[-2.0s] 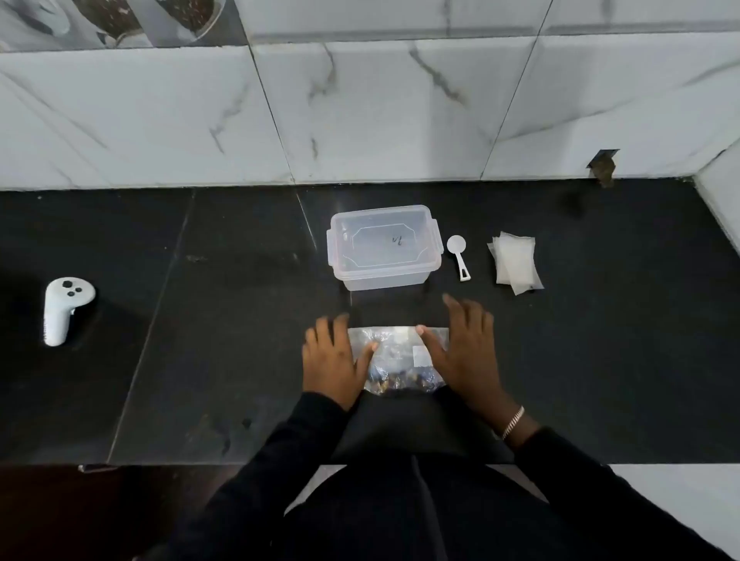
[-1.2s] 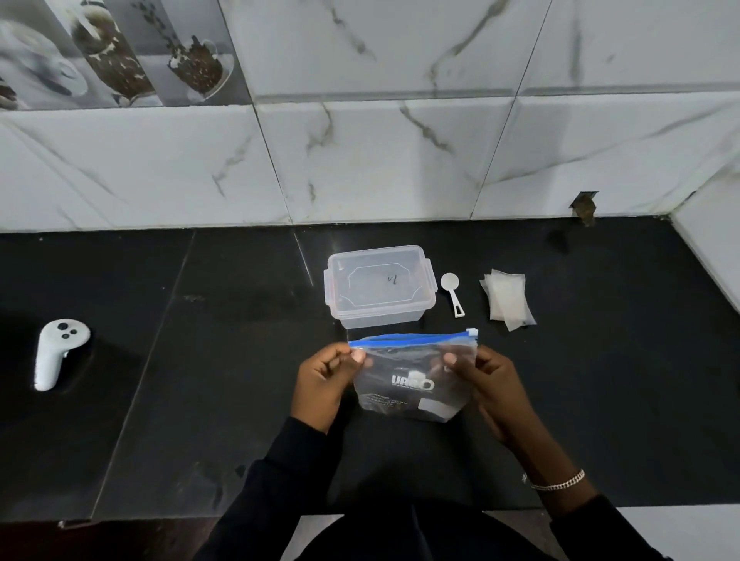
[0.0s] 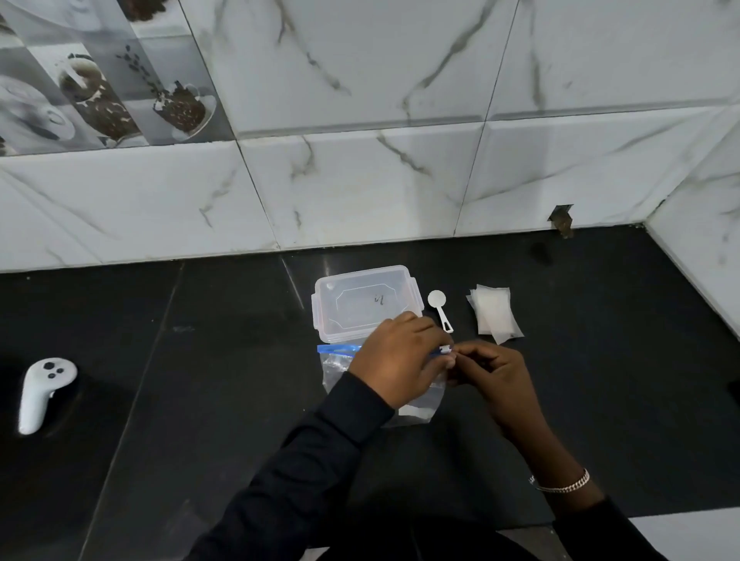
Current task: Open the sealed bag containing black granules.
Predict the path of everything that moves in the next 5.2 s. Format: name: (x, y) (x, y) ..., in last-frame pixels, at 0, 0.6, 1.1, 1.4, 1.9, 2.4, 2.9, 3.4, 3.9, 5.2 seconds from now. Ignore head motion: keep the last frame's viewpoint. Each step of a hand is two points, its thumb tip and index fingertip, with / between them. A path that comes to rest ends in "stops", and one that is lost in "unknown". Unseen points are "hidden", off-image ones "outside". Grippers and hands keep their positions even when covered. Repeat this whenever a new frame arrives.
clear zip bag with blue seal containing granules: (399, 391) (413, 382) (397, 368) (396, 365) (386, 368) (383, 385) (388, 385) (387, 400) (390, 395) (396, 403)
left hand: (451, 356)/(446, 345) (393, 353)/(406, 344) (335, 359)/(335, 357) (340, 358)/(340, 360) (367, 356)/(344, 340) (371, 369)/(378, 362) (377, 391)/(378, 374) (369, 373)/(394, 374) (374, 398)/(392, 390) (372, 400)/(386, 388)
right hand: (452, 357)/(443, 354) (460, 347)/(454, 348) (462, 345)/(457, 343) (439, 357)/(441, 324) (402, 351)/(401, 355) (388, 374)/(383, 362) (416, 374)/(404, 368) (406, 390)/(393, 393) (399, 389)/(376, 377) (409, 401)/(402, 394)

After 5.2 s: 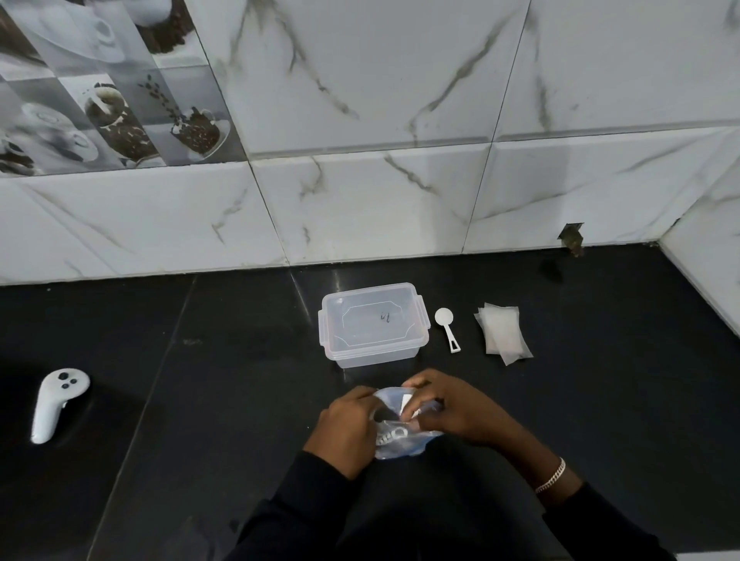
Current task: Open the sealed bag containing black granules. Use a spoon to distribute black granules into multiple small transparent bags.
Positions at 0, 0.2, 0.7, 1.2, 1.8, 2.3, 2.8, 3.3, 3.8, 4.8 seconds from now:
clear zip bag with blue seal containing granules: (399, 425) (411, 412) (445, 386) (472, 368) (471, 377) (475, 374) (472, 380) stops
small transparent bag: hidden hidden hidden hidden hidden hidden (502, 329) (508, 328) (514, 310) (475, 335)
left hand: (375, 421)/(389, 409) (392, 423)/(412, 381) (424, 390)/(437, 367) (454, 362)/(460, 348) (454, 369)/(461, 353) (477, 362)/(463, 364) (502, 314)/(484, 307) (497, 323)/(492, 320) (501, 308)/(494, 307) (455, 324)/(471, 328)
right hand: (412, 423)/(405, 416) (432, 396)/(409, 375) (473, 384)/(451, 360) (504, 370)/(482, 343) (492, 369)/(481, 349) (490, 338)/(494, 343) (506, 335)/(516, 325) (519, 333)/(522, 331) (525, 315)/(525, 304) (492, 338)/(484, 335)

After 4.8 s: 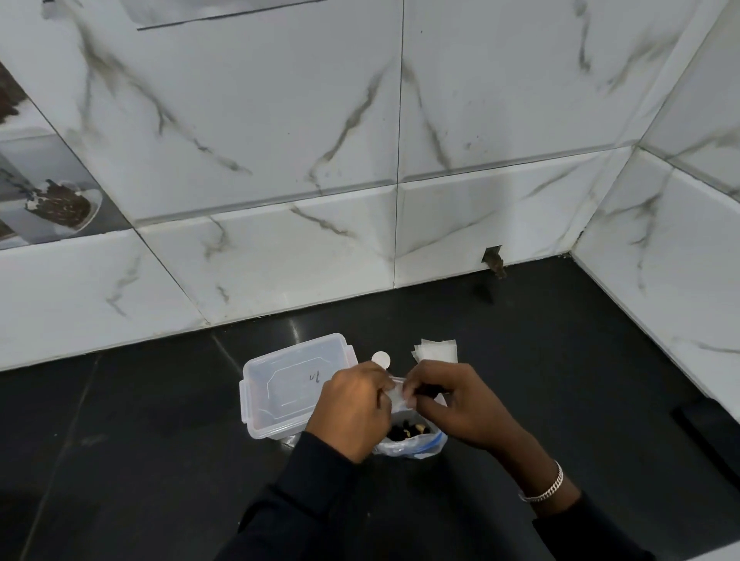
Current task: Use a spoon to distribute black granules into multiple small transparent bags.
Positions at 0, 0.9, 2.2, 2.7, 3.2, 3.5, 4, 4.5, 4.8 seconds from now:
clear zip bag with blue seal containing granules: (409, 433) (409, 433) (405, 418) (397, 440) stops
small white plastic spoon: hidden (383, 333) hidden (414, 411) (418, 406) (407, 393) (407, 415) (399, 419) (416, 396)
small transparent bag: (398, 397) (356, 431) (395, 440) (374, 461) (361, 462) (374, 437) (388, 450) (390, 449) (372, 446)
left hand: (375, 389)/(394, 388) (347, 424)/(356, 416) (389, 425)/(395, 419) (366, 438)/(377, 429) (353, 443)/(366, 441) (375, 430)/(380, 414) (392, 414)/(386, 398) (389, 413)/(378, 388) (368, 415)/(371, 409)
right hand: (417, 396)/(407, 395) (388, 348)/(394, 348) (432, 408)/(440, 423) (437, 406)/(444, 418) (444, 403)/(443, 418) (435, 394)/(430, 403) (424, 459)/(417, 445) (421, 463)/(416, 441) (435, 429)/(434, 425)

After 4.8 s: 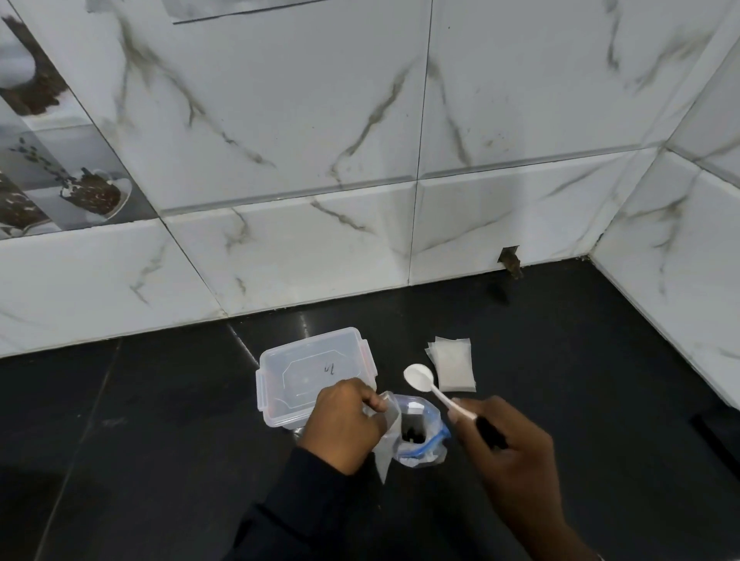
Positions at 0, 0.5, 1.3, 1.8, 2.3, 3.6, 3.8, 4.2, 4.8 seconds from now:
small white plastic spoon: (434, 389) (405, 423) (411, 416) (415, 412) (421, 410) (420, 384) (413, 385) (409, 386) (425, 403)
small transparent bag: (387, 437) (400, 445) (417, 457) (403, 466) (396, 454) (402, 405) (399, 409) (394, 411) (385, 401)
left hand: (384, 407)/(387, 401) (393, 473)/(402, 459) (422, 434)/(424, 404) (392, 459)/(397, 435) (397, 446)/(397, 448) (392, 376)/(400, 386) (389, 378)/(392, 387) (395, 377)/(392, 379) (371, 381)/(382, 382)
right hand: (452, 423)/(451, 419) (408, 419)/(413, 417) (440, 425)/(447, 439) (429, 411)/(434, 415) (431, 411)/(430, 411) (432, 411)/(434, 412) (425, 416)/(425, 407) (420, 429)/(424, 412) (436, 404)/(442, 407)

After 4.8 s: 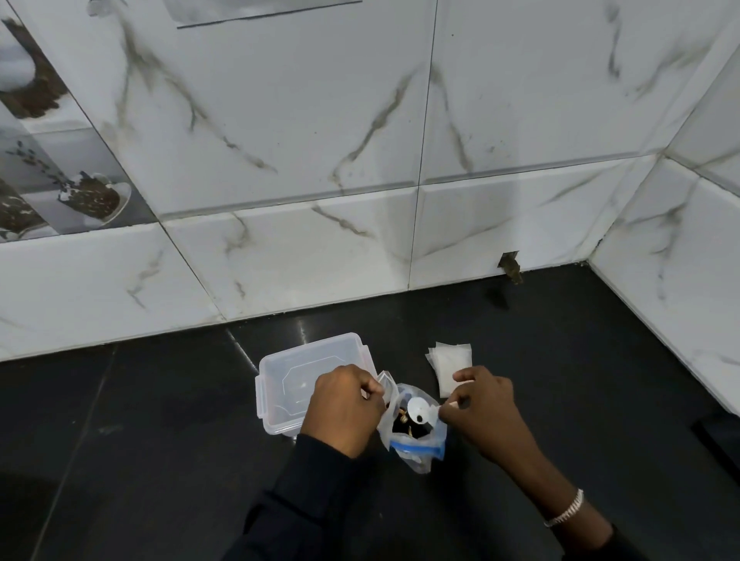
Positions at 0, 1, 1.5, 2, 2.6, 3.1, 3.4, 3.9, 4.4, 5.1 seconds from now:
small transparent bag: (387, 409) (509, 399) (563, 445) (560, 453) (558, 449) (560, 443) stops
small transparent bag: hidden hidden hidden hidden hidden hidden (458, 372) (461, 356) (459, 377) (366, 467)
left hand: (374, 388)/(385, 390) (524, 398)/(503, 360) (565, 437)/(557, 439) (567, 421)/(571, 433) (556, 419)/(543, 406) (468, 347)/(448, 330) (443, 350)/(432, 346) (450, 346)/(455, 348) (450, 372)/(451, 382) (351, 456)/(377, 454)
right hand: (439, 412)/(445, 415) (524, 399)/(519, 394) (587, 438)/(578, 437) (597, 430)/(585, 441) (594, 440)/(599, 443) (485, 361)/(492, 364) (453, 354)/(464, 356) (466, 343)/(468, 349) (466, 371)/(467, 365) (424, 406)/(415, 401)

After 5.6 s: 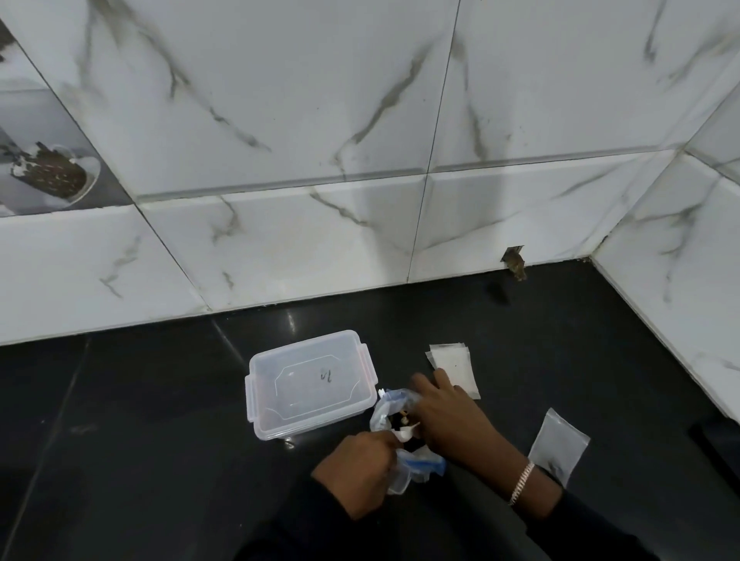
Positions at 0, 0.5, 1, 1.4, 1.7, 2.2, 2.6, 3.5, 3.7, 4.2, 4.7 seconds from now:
clear zip bag with blue seal containing granules: (406, 437) (406, 437) (406, 435) (424, 428) (425, 430) (441, 428) stops
small white plastic spoon: (406, 433) (409, 430) (417, 425) (423, 422) (427, 419) (444, 416) (453, 395) (434, 400) (436, 402) (462, 383) (428, 413)
small transparent bag: (399, 477) (415, 483) (390, 474) (405, 454) (397, 456) (374, 437) (413, 406) (423, 441) (422, 442) (410, 400) (406, 461)
left hand: (392, 467)/(399, 443) (406, 471)/(412, 463) (387, 445)/(391, 446) (395, 436)/(413, 434) (383, 443)/(406, 440) (370, 439)/(375, 444) (410, 408)/(408, 394) (422, 394)/(414, 383) (421, 395)/(411, 382) (406, 399)/(401, 389) (398, 464)/(411, 430)
right hand: (412, 430)/(408, 403) (416, 424)/(423, 423) (411, 420)/(419, 411) (433, 410)/(437, 411) (434, 428)/(435, 436) (455, 423)/(458, 439) (464, 396)/(459, 411) (425, 435)/(436, 413) (438, 436)/(435, 412) (462, 408)/(455, 400) (434, 408)/(434, 411)

